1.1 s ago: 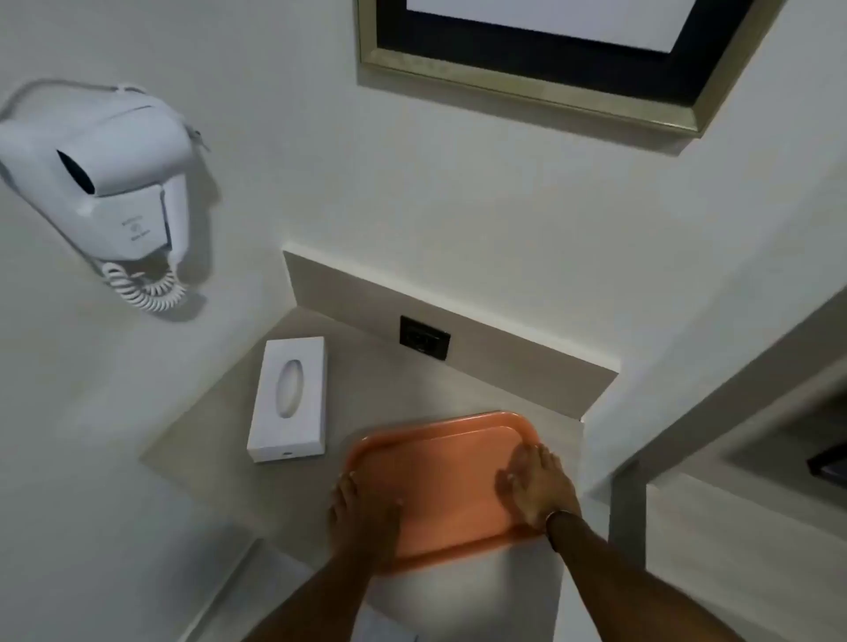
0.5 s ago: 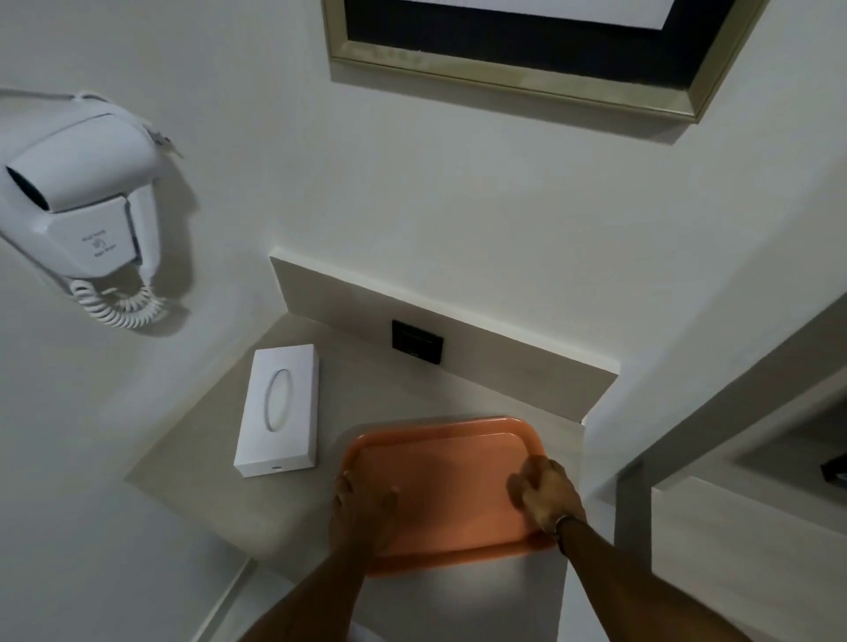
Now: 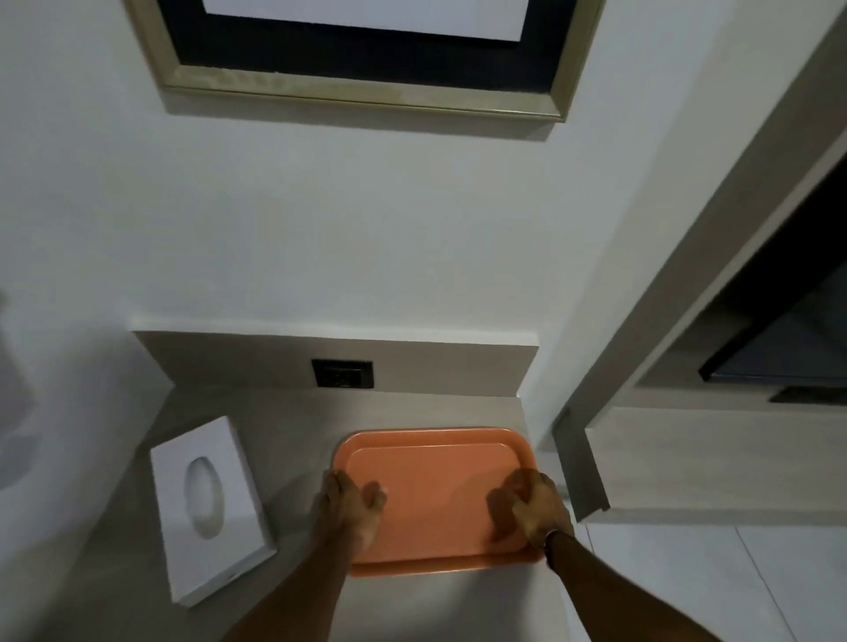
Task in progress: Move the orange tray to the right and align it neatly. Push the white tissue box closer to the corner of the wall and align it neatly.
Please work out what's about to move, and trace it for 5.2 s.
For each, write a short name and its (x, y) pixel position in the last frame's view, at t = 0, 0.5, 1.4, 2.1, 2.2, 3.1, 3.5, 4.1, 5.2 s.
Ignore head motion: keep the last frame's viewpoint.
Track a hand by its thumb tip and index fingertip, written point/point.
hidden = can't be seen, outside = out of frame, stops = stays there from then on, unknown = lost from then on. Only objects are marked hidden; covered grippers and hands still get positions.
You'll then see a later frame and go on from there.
orange plastic tray: (438, 498) (438, 494) (443, 496) (447, 443) stops
white tissue box: (206, 504) (206, 504) (206, 504) (206, 504) (206, 504) (206, 504) (206, 504) (206, 496) (178, 440)
left hand: (381, 482)/(334, 468) (389, 482)/(343, 456) (440, 627)/(406, 561) (442, 549)/(415, 495) (444, 549)/(416, 495) (291, 618)/(243, 560) (191, 586)/(134, 550) (215, 558)/(161, 522) (161, 493)/(123, 455)
right hand: (509, 498)/(522, 479) (511, 498)/(533, 479) (461, 621)/(479, 561) (461, 544)/(480, 494) (462, 545)/(481, 493) (344, 604)/(360, 530) (219, 571)/(254, 502) (208, 560)/(239, 501) (170, 494)/(216, 450)

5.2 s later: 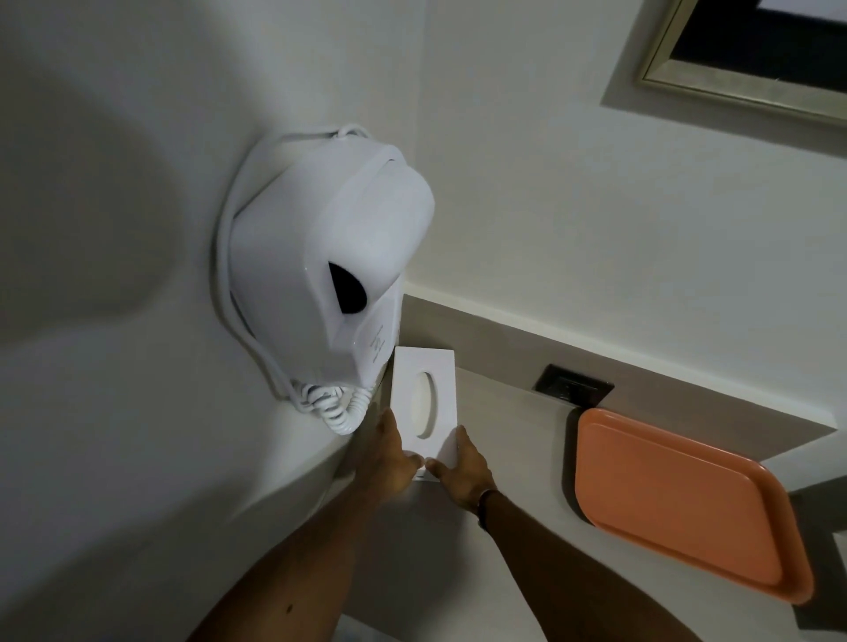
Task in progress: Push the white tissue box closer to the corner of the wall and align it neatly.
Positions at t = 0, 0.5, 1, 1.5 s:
white tissue box: (423, 406) (424, 409) (407, 400) (405, 395)
left hand: (423, 455)/(389, 408) (432, 523)/(420, 454) (392, 509)/(384, 438) (390, 502)/(380, 429)
right hand: (425, 458)/(456, 427) (459, 502)/(440, 450) (420, 510)/(406, 447) (412, 505)/(400, 441)

